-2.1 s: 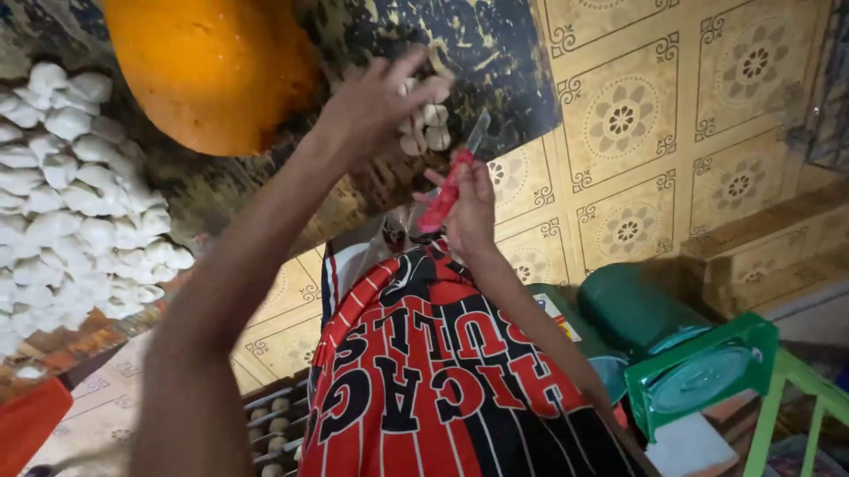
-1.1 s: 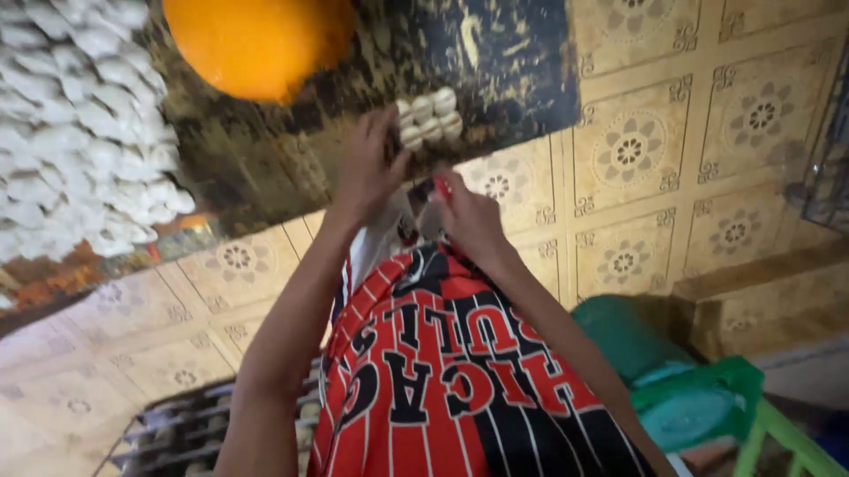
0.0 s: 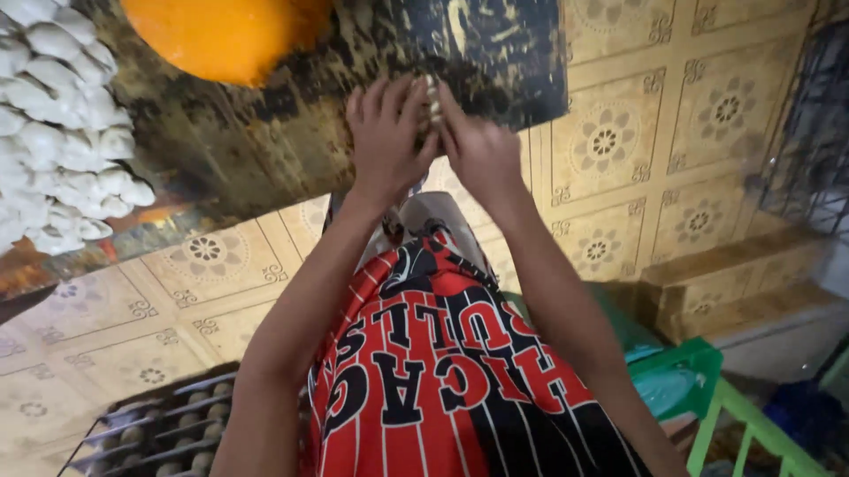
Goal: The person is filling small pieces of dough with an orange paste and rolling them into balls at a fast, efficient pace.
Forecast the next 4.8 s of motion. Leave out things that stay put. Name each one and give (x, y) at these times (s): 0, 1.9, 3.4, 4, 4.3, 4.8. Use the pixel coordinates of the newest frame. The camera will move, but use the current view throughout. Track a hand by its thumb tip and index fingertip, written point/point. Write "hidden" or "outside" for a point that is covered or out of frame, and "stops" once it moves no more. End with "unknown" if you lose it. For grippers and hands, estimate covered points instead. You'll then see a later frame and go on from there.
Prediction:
bunch of scored dough balls: (432, 103) outside outside outside outside hidden
right hand: (439, 124)/(442, 87) outside (370, 106)/(355, 65) (270, 193)/(270, 165) (223, 149)/(205, 102) (251, 77)/(250, 51)

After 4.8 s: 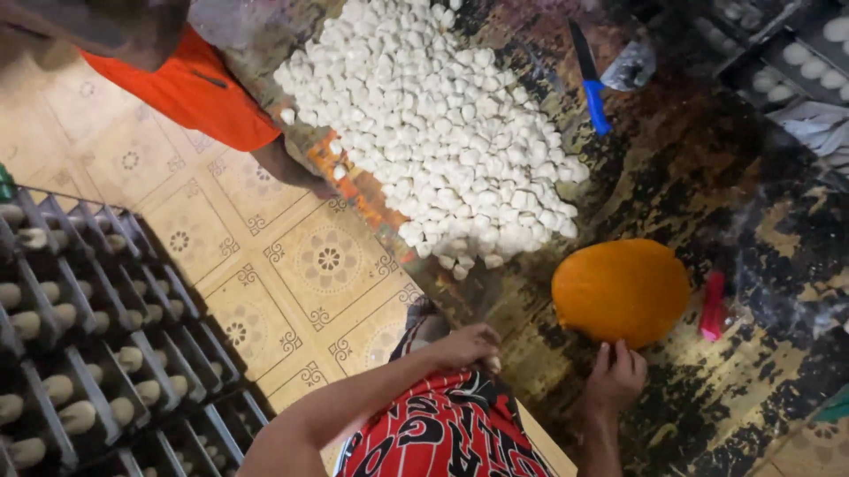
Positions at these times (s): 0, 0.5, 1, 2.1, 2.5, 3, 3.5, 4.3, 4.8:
white dough ball: (494, 362) (500, 320) (503, 323) (518, 327) (523, 343) (519, 359) (515, 353) (663, 405) (657, 403)
white dough ball: hidden hidden hidden hidden hidden hidden hidden (524, 270) (520, 326)
left hand: (499, 349)/(500, 345) (491, 328)/(488, 325) (495, 323)/(492, 323) (507, 327)/(516, 321) (520, 342)/(527, 338) (528, 361)/(534, 351) (530, 342)/(545, 331) (516, 293)/(524, 288) (514, 334)/(527, 313)
right hand: (607, 343)/(620, 340) (592, 341)/(596, 346) (536, 339)/(528, 341) (507, 326)/(514, 319) (523, 338)/(531, 333) (524, 349)/(528, 345) (543, 356)/(550, 349) (668, 395)/(686, 398) (611, 350)/(624, 347)

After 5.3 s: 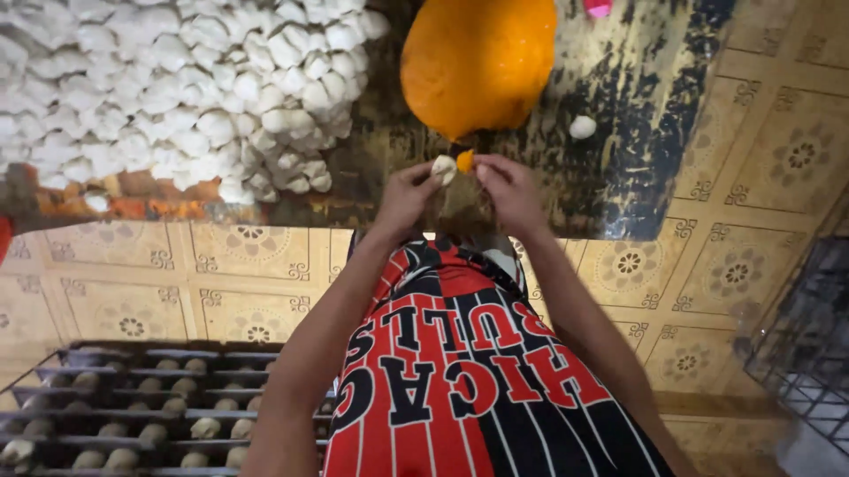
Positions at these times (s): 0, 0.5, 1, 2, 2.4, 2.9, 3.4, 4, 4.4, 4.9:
white dough ball: (443, 168) (443, 184) (428, 182) (456, 186) (466, 187) (579, 149) stops
white dough ball: hidden hidden hidden hidden hidden hidden (395, 102) (436, 193) (444, 185) (437, 183)
pinch of orange paste: (466, 162) (432, 193) hidden hidden hidden hidden hidden hidden hidden hidden
pinch of orange paste: hidden hidden hidden hidden hidden hidden hidden (476, 174) (448, 182) hidden
left hand: (446, 184)/(445, 168) (435, 206)/(436, 188) (399, 205)/(406, 188) (415, 197)/(417, 173) (465, 185)/(469, 176) (458, 156)/(459, 156) (405, 104)/(394, 96) (444, 195)/(442, 183) (446, 190)/(446, 171) (442, 191)/(445, 176)
right hand: (475, 173)/(469, 164) (430, 193)/(434, 181) (409, 204)/(412, 194) (427, 190)/(431, 182) (470, 191)/(478, 169) (587, 144)/(602, 134) (511, 147)/(524, 130) (484, 167)/(481, 164) (463, 193)/(467, 162) (443, 202)/(441, 180)

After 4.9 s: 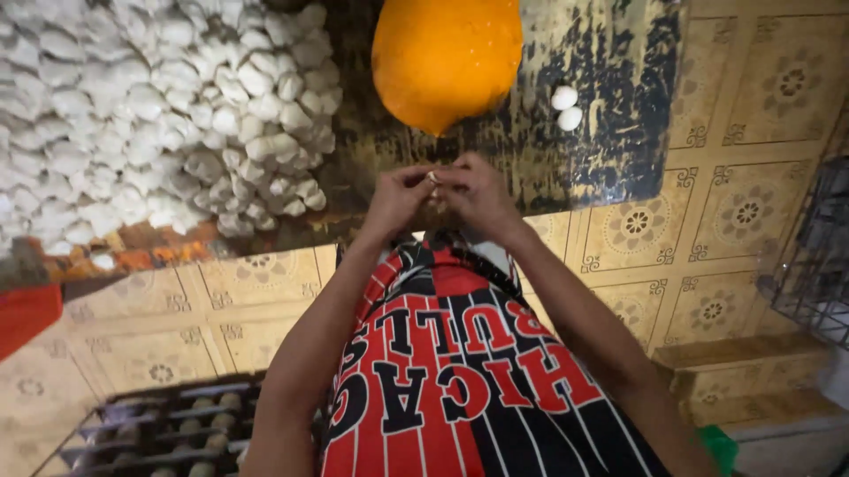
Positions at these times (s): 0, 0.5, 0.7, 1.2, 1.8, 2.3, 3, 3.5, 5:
white dough ball: (432, 178) (446, 188) (452, 186) (459, 189) (587, 93) stops
white dough ball: hidden hidden hidden hidden hidden (360, 169) (429, 156) (432, 179) (479, 188)
pinch of orange paste: hidden hidden hidden hidden hidden hidden (428, 154) (431, 184) hidden
left hand: (439, 185)/(439, 169) (458, 188)/(458, 177) (460, 203)/(460, 173) (462, 180)/(456, 160) (378, 152)/(376, 148) (365, 177)/(355, 163) (432, 163)/(433, 156) (439, 194)/(440, 170) (474, 178)/(465, 154)
right hand: (442, 195)/(436, 174) (457, 187)/(453, 178) (455, 189)/(452, 180) (480, 184)/(480, 162) (595, 88)/(607, 70) (475, 122)/(478, 108) (451, 193)/(432, 171) (435, 187)/(434, 167) (486, 190)/(489, 169)

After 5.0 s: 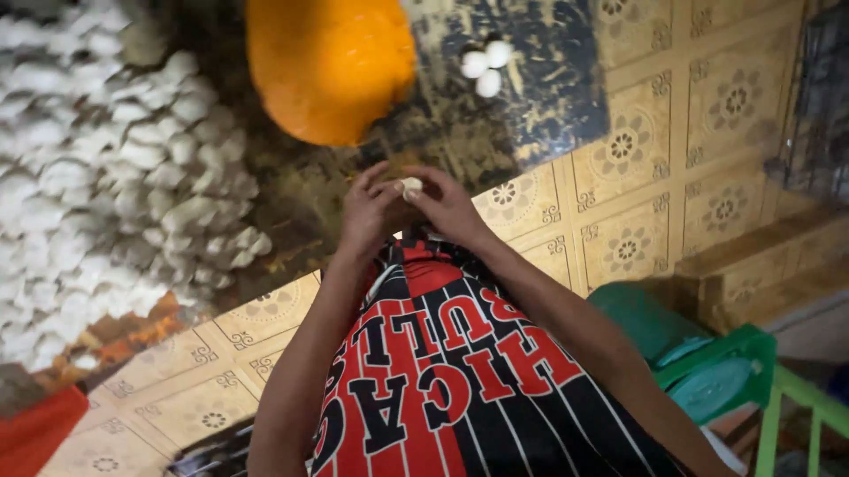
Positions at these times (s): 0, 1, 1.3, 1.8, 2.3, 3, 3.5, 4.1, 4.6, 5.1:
white dough ball: (411, 187) (501, 79) stops
white dough ball: hidden hidden (198, 230) (365, 180) (369, 190) (398, 186) (401, 180) (463, 118) (516, 51) (516, 51)
pinch of orange paste: hidden hidden hidden (369, 177) (359, 201) hidden hidden hidden hidden hidden
left hand: (397, 183)/(383, 159) (177, 234)/(166, 222) (202, 243)/(184, 231) (360, 188)/(355, 175) (365, 211)/(359, 184) (398, 189)/(402, 181) (402, 199)/(385, 170) (418, 162)/(404, 137) (178, 161)/(169, 147) (336, 234)/(332, 221)
right hand: (408, 196)/(406, 172) (404, 164)/(399, 156) (362, 133)/(363, 126) (379, 174)/(372, 169) (364, 201)/(359, 186) (400, 190)/(402, 189) (396, 184)/(394, 178) (464, 134)/(471, 113) (497, 87)/(500, 76) (370, 121)/(373, 116)

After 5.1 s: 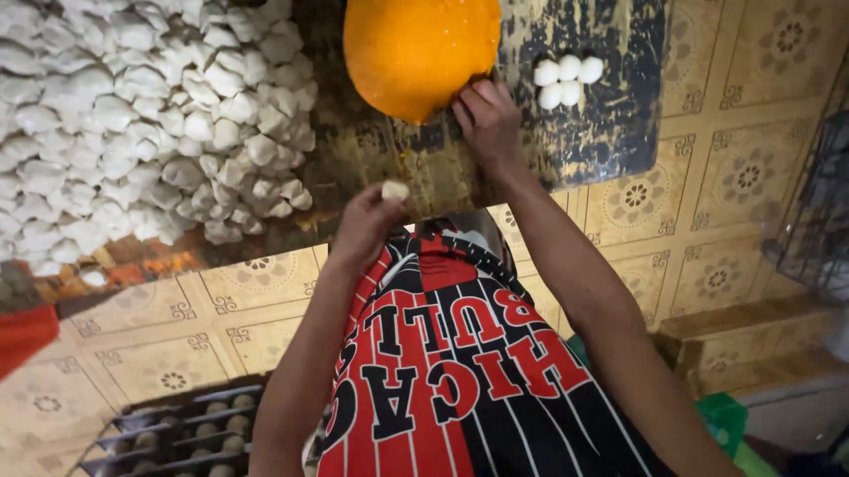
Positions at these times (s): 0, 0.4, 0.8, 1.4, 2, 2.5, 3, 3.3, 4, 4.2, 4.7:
red-handled knife: hidden hidden hidden hidden hidden hidden outside outside outside (648, 34) (581, 130)
white dough ball: (394, 192) (430, 151) (444, 171) (445, 174) (468, 170) (507, 170) hidden hidden hidden hidden hidden
bunch of smooth dough balls: hidden hidden hidden hidden hidden hidden (607, 73) (561, 120) (553, 116) (553, 116) (563, 116)
pinch of orange paste: hidden (449, 147) (446, 173) hidden hidden hidden hidden hidden hidden hidden hidden
left hand: (399, 199)/(396, 187) (437, 167)/(432, 147) (453, 185)/(451, 167) (460, 183)/(469, 170) (467, 194)/(470, 167) (494, 165)/(488, 139) (620, 87)/(626, 42) (604, 132)/(569, 95) (532, 137)/(515, 95) (526, 128)/(536, 90) (554, 116)/(574, 89)
right hand: (455, 99)/(459, 95) (460, 152)/(453, 151) (453, 179)/(447, 163) (455, 179)/(451, 168) (462, 181)/(461, 169) (515, 175)/(517, 151) (641, 66)/(640, 42) (606, 95)/(592, 88) outside (613, 48)/(607, 61) (559, 151)/(578, 129)

